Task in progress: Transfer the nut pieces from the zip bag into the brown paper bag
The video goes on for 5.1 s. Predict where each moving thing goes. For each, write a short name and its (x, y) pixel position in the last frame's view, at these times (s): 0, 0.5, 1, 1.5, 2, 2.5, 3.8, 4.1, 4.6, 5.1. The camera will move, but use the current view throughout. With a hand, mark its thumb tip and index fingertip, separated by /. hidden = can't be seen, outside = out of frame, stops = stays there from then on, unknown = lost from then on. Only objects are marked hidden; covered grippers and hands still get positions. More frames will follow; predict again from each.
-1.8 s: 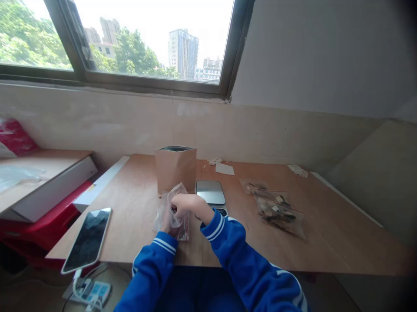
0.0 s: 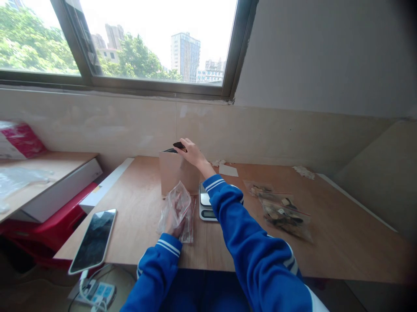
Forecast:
clear zip bag: (177, 206) (177, 206) (191, 210) (192, 216) (179, 212) (178, 216) (174, 217) stops
clear zip bag with dark and tan pieces: (287, 220) (287, 220) (287, 220) (287, 220) (287, 220) (287, 222) (235, 214) (220, 216) (212, 228) (213, 223)
left hand: (180, 199)/(181, 193) (177, 198)/(181, 193) (183, 196)/(192, 198) (179, 199)/(180, 201) (180, 209)/(178, 197) (184, 217)/(183, 205) (211, 212)/(203, 202) (205, 211)/(192, 199) (202, 223)/(197, 213) (204, 222)/(203, 216)
right hand: (175, 148)/(177, 148) (178, 149)/(178, 146) (202, 191)/(200, 189) (210, 195)/(205, 197) (262, 224)/(270, 217) (265, 228)/(267, 228) (233, 224)/(232, 226) (217, 240)/(214, 244) (220, 220)/(219, 214) (221, 217)/(216, 219)

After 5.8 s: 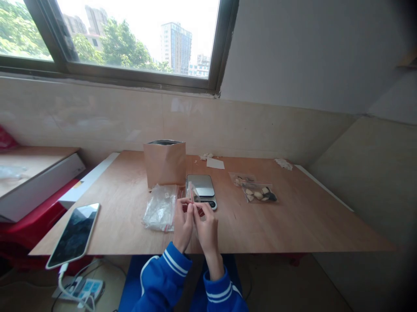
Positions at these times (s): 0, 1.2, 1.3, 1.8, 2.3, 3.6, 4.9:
clear zip bag with dark and tan pieces: (192, 198) (193, 193) (193, 193) (192, 191) (188, 195) (170, 198) (171, 199)
left hand: (191, 204)/(192, 205) (192, 201)/(193, 209) (192, 201)/(192, 210) (193, 199)/(192, 208) (191, 202)/(188, 210) (166, 188)/(174, 185) (165, 188)/(175, 185)
right hand: (195, 206)/(191, 208) (195, 205)/(191, 204) (195, 205)/(191, 205) (197, 202)/(193, 206) (200, 198)/(199, 202) (167, 195)/(165, 187) (165, 197)/(167, 191)

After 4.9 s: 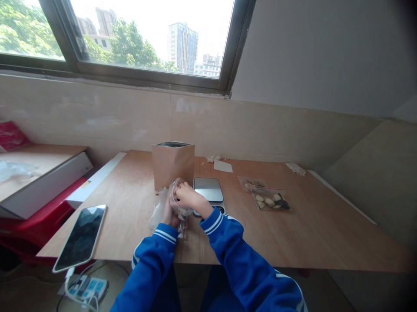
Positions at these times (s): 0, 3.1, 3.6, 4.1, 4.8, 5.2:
clear zip bag with dark and tan pieces: (179, 203) (177, 201) (175, 200) (172, 198) stops
handful of brown nut pieces: (177, 198) (177, 203) (174, 195) (185, 133) (172, 140) hidden
right hand: (172, 201)/(175, 194) (178, 216)/(174, 208) (171, 205)/(170, 197) (177, 132)/(181, 130) (163, 141)/(168, 142) (177, 141)/(178, 144)

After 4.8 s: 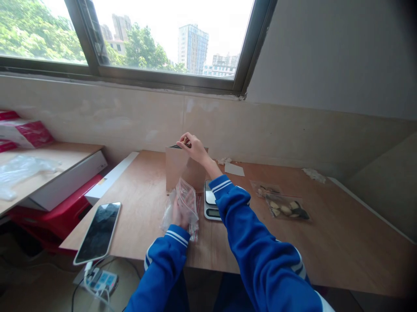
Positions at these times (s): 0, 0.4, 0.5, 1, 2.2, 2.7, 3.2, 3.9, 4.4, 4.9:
clear zip bag with dark and tan pieces: (185, 201) (187, 201) (189, 201) (225, 211) (206, 216) (198, 217) stops
clear zip bag with pale slices: (287, 209) (287, 209) (287, 209) (287, 209) (287, 209) (287, 209) (288, 207) (256, 204) (214, 204) (204, 203)
handful of pale nut slices: hidden hidden hidden hidden hidden hidden hidden (256, 207) (248, 209) (240, 210)
left hand: (181, 193)/(186, 187) (181, 193)/(186, 187) (181, 193)/(188, 188) (187, 194)/(188, 196) (188, 210)/(187, 200) (188, 211)/(189, 202) (188, 211)/(188, 202) (209, 212)/(204, 194) (217, 212)/(213, 214) (215, 211)/(216, 218)
right hand: (177, 142)/(181, 143) (190, 143)/(191, 146) (194, 147)/(192, 151) (206, 186)/(202, 192) (274, 213)/(273, 210) (275, 213)/(273, 212) (275, 213)/(273, 211) (276, 204)/(276, 205) (222, 215)/(222, 212) (217, 216)/(211, 216)

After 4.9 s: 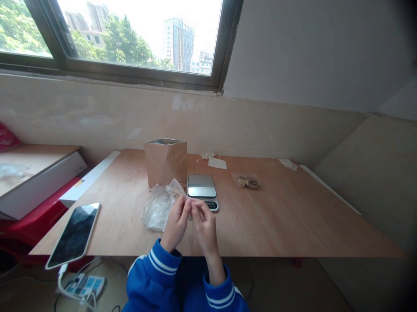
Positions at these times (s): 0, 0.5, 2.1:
clear zip bag with pale slices: (179, 194) (207, 202) (173, 194)
handful of pale nut slices: (215, 199) (207, 201) (180, 181)
left hand: (190, 201)/(192, 207) (186, 201)/(187, 211) (162, 188)/(171, 185)
right hand: (192, 205)/(187, 206) (229, 198)/(225, 201) (172, 183)/(174, 181)

